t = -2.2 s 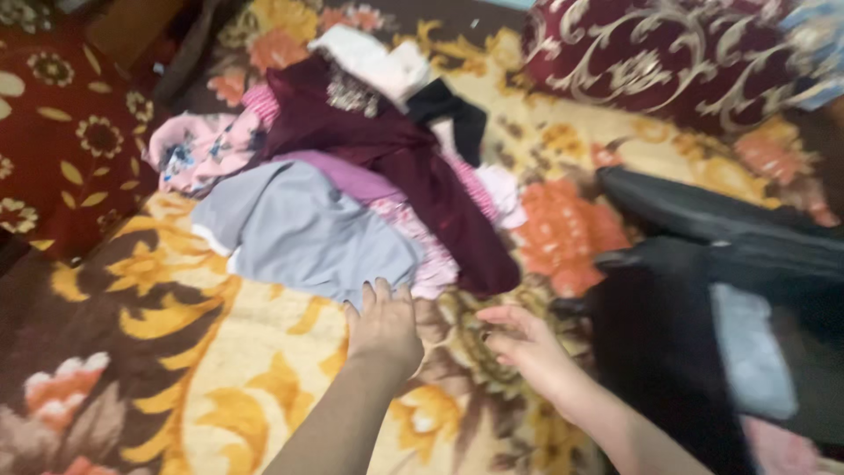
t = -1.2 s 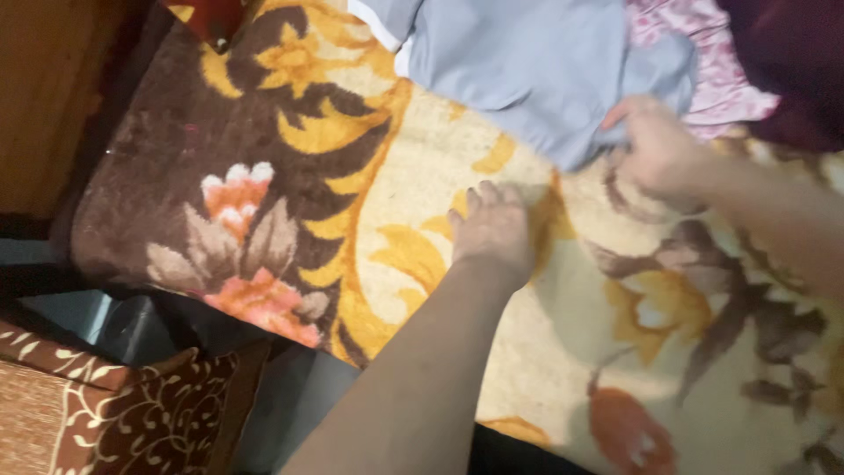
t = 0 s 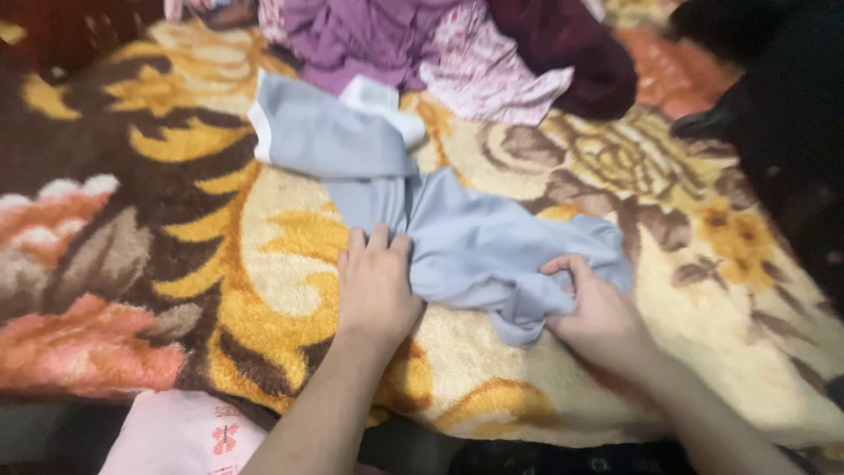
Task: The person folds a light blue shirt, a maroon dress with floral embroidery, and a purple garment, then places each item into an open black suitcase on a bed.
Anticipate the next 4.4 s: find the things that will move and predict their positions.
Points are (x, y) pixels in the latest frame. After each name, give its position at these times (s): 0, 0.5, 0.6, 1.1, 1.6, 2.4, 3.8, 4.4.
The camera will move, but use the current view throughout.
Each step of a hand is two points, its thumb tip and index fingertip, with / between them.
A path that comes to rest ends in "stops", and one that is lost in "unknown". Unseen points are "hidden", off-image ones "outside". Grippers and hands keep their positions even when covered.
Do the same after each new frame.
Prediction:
light blue shirt with white sleeves: (448, 231) (523, 222) (512, 248) (528, 230) (500, 222) (378, 315) (399, 196) (420, 231)
left hand: (405, 291)/(408, 249) (421, 329)/(414, 281) (418, 317)/(413, 284) (432, 219)/(438, 176) (348, 180)/(354, 164) (202, 306)/(232, 285) (227, 283)/(208, 237) (189, 281)/(183, 250)
right hand: (545, 317)/(552, 278) (778, 254)/(790, 219) (741, 310)/(733, 292) (641, 244)/(643, 218) (634, 254)/(639, 233) (661, 374)/(639, 322) (688, 270)/(682, 260) (741, 337)/(725, 332)

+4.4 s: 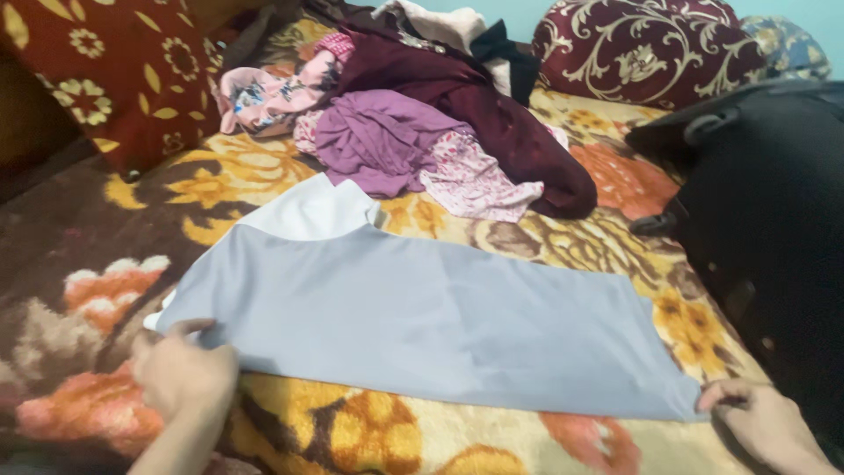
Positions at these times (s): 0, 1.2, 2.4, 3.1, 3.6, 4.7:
light blue shirt with white sleeves: (409, 310) (425, 314) (429, 320) (442, 321) (378, 304) (434, 315)
left hand: (209, 355)/(206, 327) (633, 445)/(653, 420) (606, 450)/(640, 399) (350, 340)/(327, 302) (295, 339)/(261, 302) (283, 336)/(255, 303)
right hand: (716, 411)/(702, 406) (659, 369)/(670, 350) (685, 433)/(710, 435) (634, 371)/(638, 350) (423, 210)/(421, 219) (410, 301)/(407, 284)

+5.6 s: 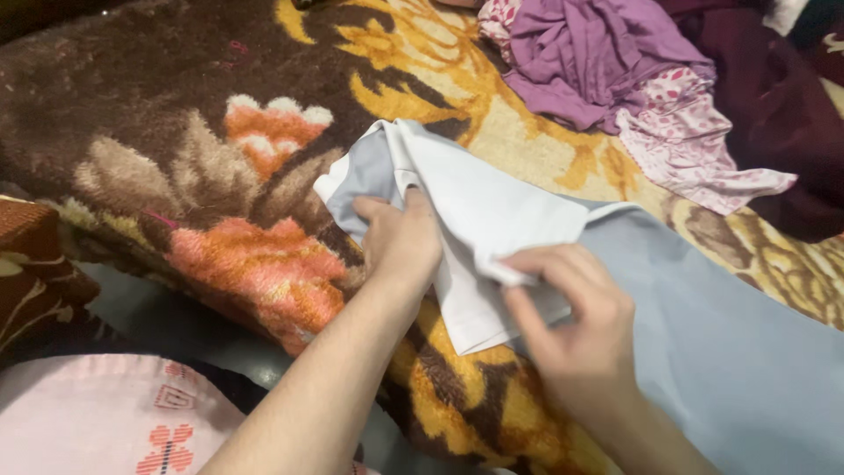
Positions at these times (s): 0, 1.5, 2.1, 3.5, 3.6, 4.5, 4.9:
light blue shirt with white sleeves: (620, 290) (627, 274) (622, 296) (704, 336) (719, 341) (690, 349) (718, 357)
left hand: (419, 194)/(368, 202) (444, 222)/(408, 198) (432, 175)/(387, 182) (572, 261)/(538, 243) (587, 256)/(562, 246) (772, 442)/(705, 369) (676, 381)/(642, 305)
right hand: (517, 286)/(516, 268) (578, 274)/(619, 240) (504, 299)/(507, 245) (680, 352)/(691, 300) (638, 363)/(645, 306) (811, 407)/(780, 367) (731, 384)/(721, 361)

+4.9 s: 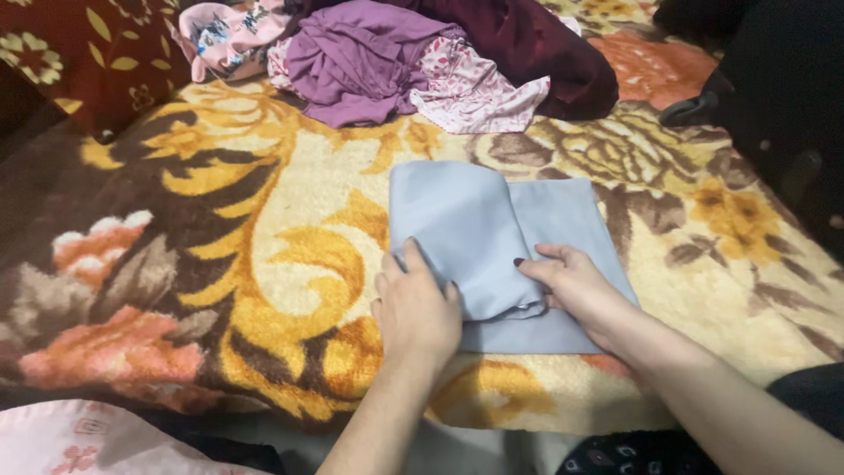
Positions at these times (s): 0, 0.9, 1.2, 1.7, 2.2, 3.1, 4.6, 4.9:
light blue shirt with white sleeves: (494, 251) (531, 252) (519, 244) (597, 77) outside outside outside outside
left hand: (452, 285)/(408, 242) (516, 271)/(478, 219) (464, 252)/(415, 252) (557, 100)/(563, 122) outside outside outside outside
right hand: (523, 265)/(526, 251) (610, 277)/(621, 286) (596, 256)/(577, 267) (657, 85)/(624, 108) outside outside outside outside

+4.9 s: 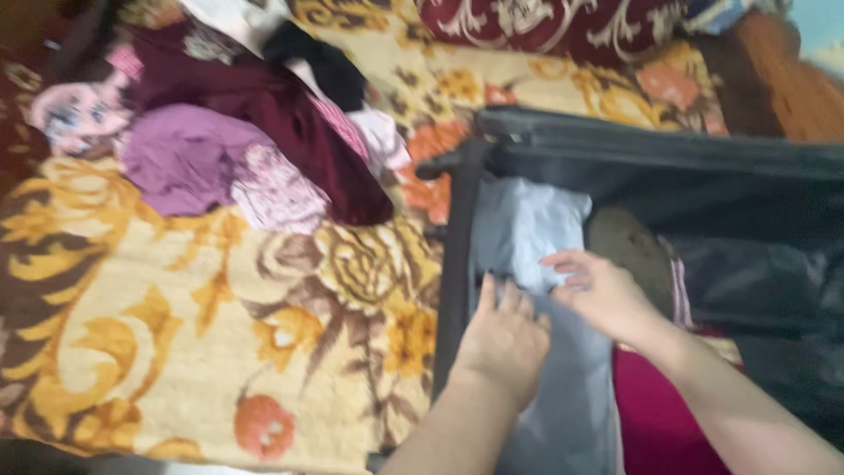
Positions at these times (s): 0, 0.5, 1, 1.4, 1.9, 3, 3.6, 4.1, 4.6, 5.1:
maroon embroidered satin garment: (270, 106) (270, 106) (270, 106) (254, 125) (229, 168) (235, 368) (172, 324) (140, 225) (141, 291) (118, 294)
left hand: (530, 355)/(535, 315) (230, 203)/(233, 175) (196, 216)/(202, 200) (214, 226)/(213, 213) (237, 260)/(232, 231) (153, 401)/(146, 371) outside outside outside (1, 345)/outside
right hand: (557, 294)/(545, 263) (381, 201)/(375, 190) (375, 214)/(387, 190) (311, 211)/(334, 203) (281, 345)/(278, 330) (364, 363)/(359, 341) (291, 257)/(318, 214) (314, 259)/(320, 233) (300, 360)/(299, 353) (208, 266)/(214, 265)

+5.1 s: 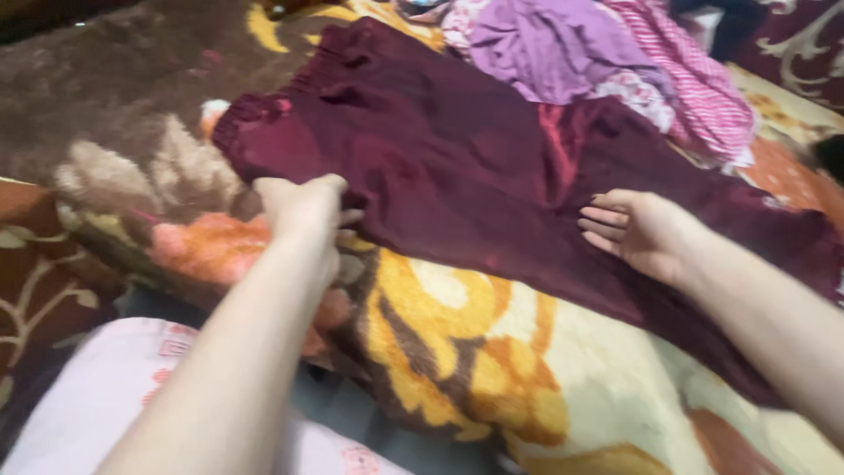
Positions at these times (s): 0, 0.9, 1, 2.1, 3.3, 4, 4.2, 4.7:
maroon embroidered satin garment: (508, 185) (604, 254) (602, 252) (594, 256) (648, 201) (598, 189) (594, 206) (578, 265)
left hand: (339, 187)/(276, 180) (390, 175)/(369, 160) (401, 180)/(373, 167) (436, 229)/(428, 219) (364, 147)/(385, 151) (299, 111)/(302, 141) (268, 119)/(308, 142) (376, 184)/(308, 192)
right hand: (605, 199)/(595, 203) (699, 378)/(691, 373) (720, 375)/(729, 379) (617, 154)/(615, 155) (555, 293)/(567, 209) (674, 270)/(692, 245) (779, 308)/(802, 287) outside

